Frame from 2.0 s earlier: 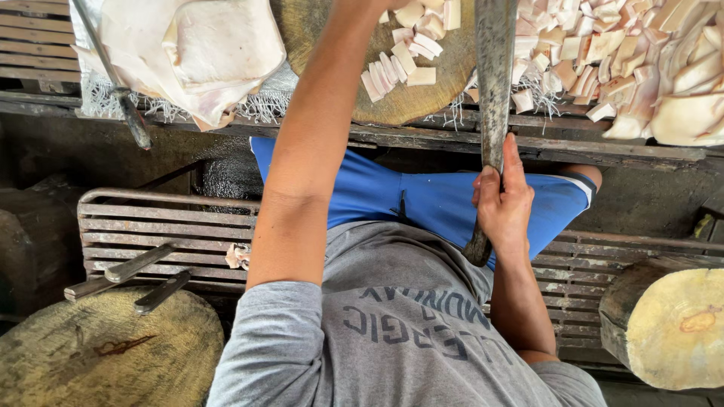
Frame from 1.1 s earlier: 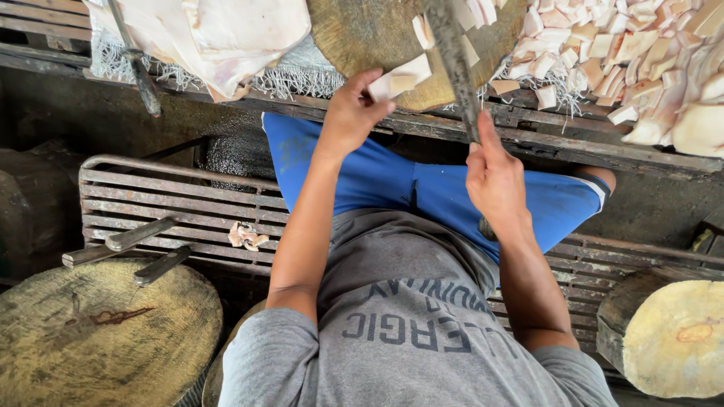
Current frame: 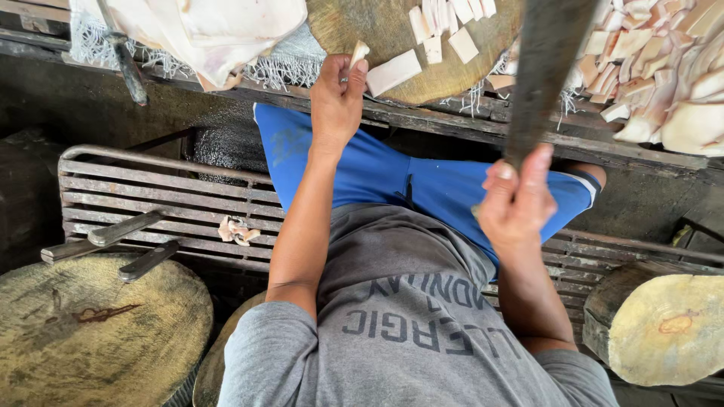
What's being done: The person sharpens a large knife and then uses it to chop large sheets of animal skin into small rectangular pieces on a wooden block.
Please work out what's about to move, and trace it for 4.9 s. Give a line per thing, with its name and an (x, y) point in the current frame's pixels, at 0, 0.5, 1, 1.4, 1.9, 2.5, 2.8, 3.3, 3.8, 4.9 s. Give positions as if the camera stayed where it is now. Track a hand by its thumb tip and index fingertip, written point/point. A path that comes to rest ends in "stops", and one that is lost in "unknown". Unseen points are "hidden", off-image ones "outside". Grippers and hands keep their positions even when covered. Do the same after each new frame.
large machete knife: (545, 74) (527, 72) (483, 71) (408, 65) (426, 44) outside outside (423, 30) (416, 45) (512, 23)
sheet of pale animal skin: (251, 14) (251, 14) (251, 14) (251, 14) (251, 14) (251, 14) (251, 14) outside outside outside
small skin scrap: (360, 53) (361, 48) (358, 49) (353, 51) (370, 38) hidden hidden hidden hidden hidden
bunch of chopped skin pieces: (449, 20) (449, 20) (449, 20) (449, 20) (465, 3) outside hidden hidden hidden hidden
left hand: (363, 62)/(355, 64) (361, 59)/(361, 64) (359, 60)/(360, 67) (355, 62)/(355, 67) (374, 48)/(366, 43) outside outside outside outside outside
right hand: (505, 167)/(547, 141) (506, 164)/(537, 134) (492, 173)/(510, 135) (451, 168)/(457, 130) (475, 145)/(478, 111) (643, 24)/outside (624, 70)/(681, 15) (436, 117)/(446, 76) (442, 126)/(446, 82) (511, 132)/(529, 92)

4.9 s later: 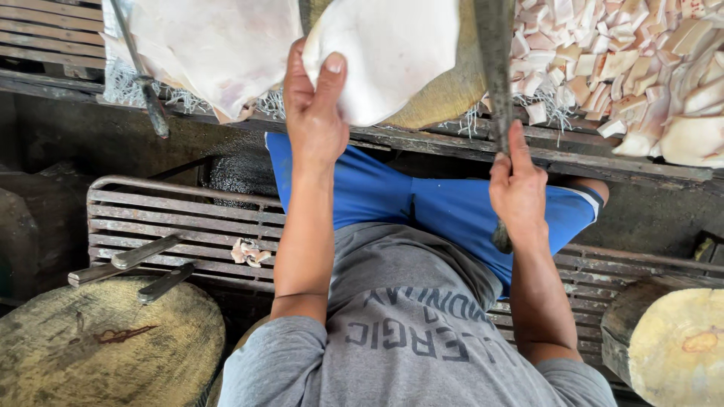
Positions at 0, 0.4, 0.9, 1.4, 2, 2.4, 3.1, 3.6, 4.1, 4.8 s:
large machete knife: (496, 62) (532, 87) (488, 82) (536, 78) (500, 60) (476, 69) (501, 71) (512, 78) (527, 86) (438, 63)
sheet of pale animal skin: (385, 51) (456, 46) (438, 50) (463, 46) (430, 61) (420, 72) (411, 73) (420, 71) (404, 77) (399, 64)
left hand: (333, 64)/(330, 35) (426, 28)/(426, 0) (361, 73)/(341, 47) (479, 5)/outside (387, 85)/(375, 84) (375, 83)/(366, 72) (377, 91)/(364, 80) (383, 85)/(371, 75) (384, 89)/(368, 78) (380, 79)/(373, 84)
right hand: (503, 159)/(517, 122) (510, 175)/(535, 138) (493, 170)/(509, 134) (517, 172)/(543, 131) (504, 164)/(523, 124) (496, 168)/(508, 127) (510, 167)/(525, 125) (495, 171)/(504, 142) (523, 167)/(553, 127) (471, 164)/(478, 127)

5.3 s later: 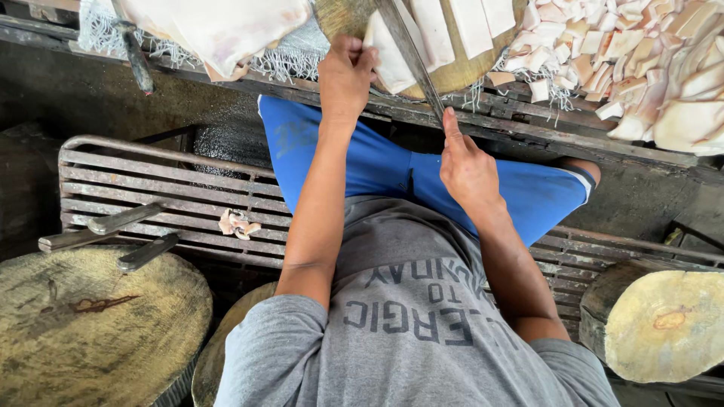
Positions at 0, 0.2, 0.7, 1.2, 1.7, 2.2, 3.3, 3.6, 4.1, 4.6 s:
large machete knife: (407, 51) (448, 52) (409, 66) (523, 55) (533, 29) (522, 28) outside (486, 2) (521, 49) (539, 52)
strip of pale skin: hidden hidden hidden (429, 43) (434, 36) (427, 37) outside (394, 10) (448, 66) (442, 62)
left hand: (373, 49)/(362, 50) (373, 50)/(363, 50) (380, 56)/(368, 51) (425, 36)/(443, 19) (396, 32)/outside (410, 33)/outside (385, 1)/outside (382, 23)/(381, 3) (455, 63)/(445, 46) (417, 61)/(414, 47)
right hand: (449, 146)/(453, 105) (480, 148)/(495, 109) (453, 154)/(458, 115) (502, 136)/(532, 95) (496, 128)/(532, 92) (490, 122)/(527, 86) (470, 65)/(493, 16) (471, 89)/(492, 42) (503, 148)/(532, 108) (525, 160)/(563, 129)

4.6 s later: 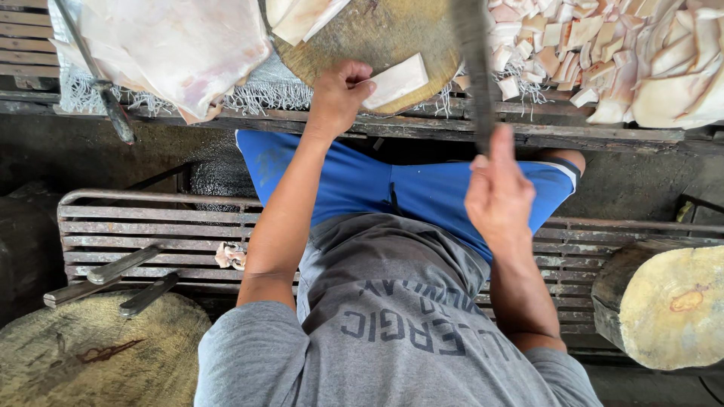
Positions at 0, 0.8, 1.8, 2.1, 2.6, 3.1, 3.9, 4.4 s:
large machete knife: (475, 62) (480, 71) (551, 84) (423, 64) (395, 76) (411, 96) (467, 60) (435, 57)
strip of pale skin: (395, 81) (398, 86) (389, 79) (385, 73) (375, 82) hidden hidden hidden
strip of pale skin: (303, 17) (303, 17) (303, 17) (303, 17) (303, 17) outside (409, 64) (397, 77)
left hand: (371, 84)/(367, 72) (377, 88)/(375, 75) (376, 83)/(371, 73) (373, 85)/(371, 80) (328, 62)/(316, 35) (299, 31)/(288, 20) (381, 101)/(392, 74) (382, 99)/(380, 71)
right hand: (485, 165)/(510, 132) (474, 175)/(488, 140) (503, 178)/(537, 153) (459, 175)/(463, 136) (451, 175)/(450, 139) (474, 180)/(471, 147) (485, 155)/(502, 115) (474, 162)/(480, 127)

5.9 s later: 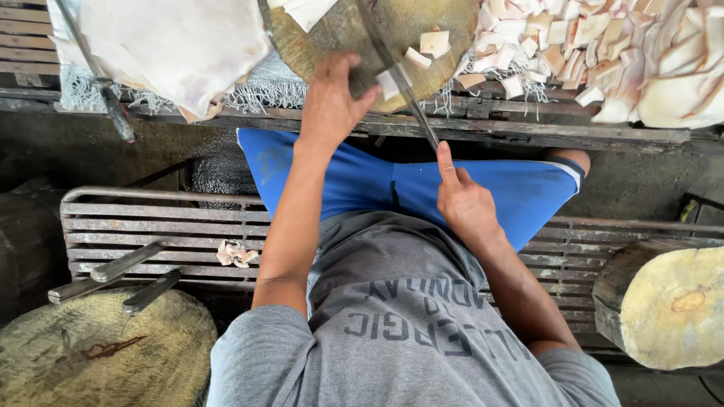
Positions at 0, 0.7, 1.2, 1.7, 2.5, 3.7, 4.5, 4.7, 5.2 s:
large machete knife: (395, 70) (465, 48) (503, 61) (495, 65) (599, 86) (502, 80) (390, 96) (500, 33) (483, 63)
strip of pale skin: hidden outside (402, 2) (399, 73) (391, 71) (377, 83) (384, 64) hidden hidden
strip of pale skin: (310, 10) (310, 10) (310, 10) (310, 10) (310, 10) (310, 10) (310, 10) outside outside
left hand: (374, 92)/(353, 59) (289, 13)/outside (372, 39)/(390, 6) (365, 96)/(375, 83) (372, 98)/(377, 84) (382, 108)/(363, 89) (299, 29)/outside (315, 11)/outside (332, 5)/outside
right hand: (451, 183)/(453, 147) (494, 134)/(503, 98) (501, 150)/(519, 110) (500, 165)/(524, 132) (518, 179)/(562, 160) (490, 181)/(518, 153) (461, 174)/(460, 140) (511, 123)/(532, 84) (487, 146)/(504, 108)

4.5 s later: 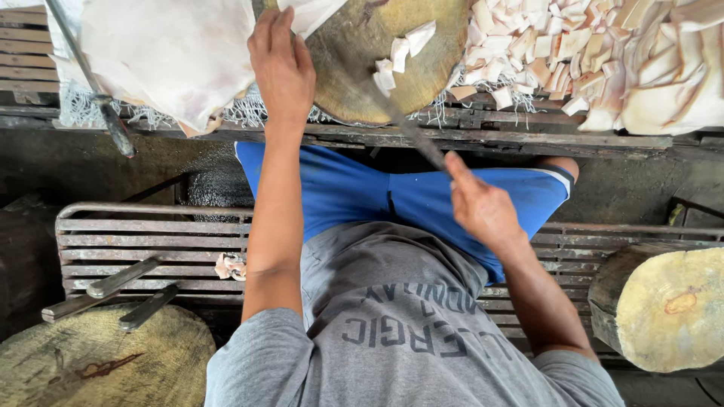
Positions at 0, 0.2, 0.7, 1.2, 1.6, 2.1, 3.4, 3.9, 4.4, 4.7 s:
large machete knife: (390, 107) (497, 47) (480, 76) (470, 81) (534, 79) (480, 72) (533, 90) (473, 86) (448, 76) (578, 80)
strip of pale skin: (315, 14) (329, 3) (339, 7) (395, 42) (406, 77) (416, 81) (407, 80) (405, 79) hidden hidden
strip of pale skin: hidden hidden hidden (389, 49) (357, 59) (357, 59) (357, 59) (361, 59) (404, 87) (399, 85)
left hand: (302, 41)/(292, 13) (317, 24)/outside (334, 18)/(324, 4) (379, 50)/(376, 34) (396, 101)/(398, 67) (409, 92)/(405, 59) (397, 80)/(390, 69) (359, 80)/(342, 55) (390, 101)/(392, 77) (380, 112)/(381, 81)
right hand: (459, 184)/(459, 150) (508, 134)/(528, 97) (485, 156)/(501, 119) (474, 159)/(490, 122) (513, 165)/(543, 133) (490, 170)/(508, 134) (502, 182)/(534, 157) (482, 188)/(499, 153) (473, 168)/(483, 132) (520, 171)/(563, 149)

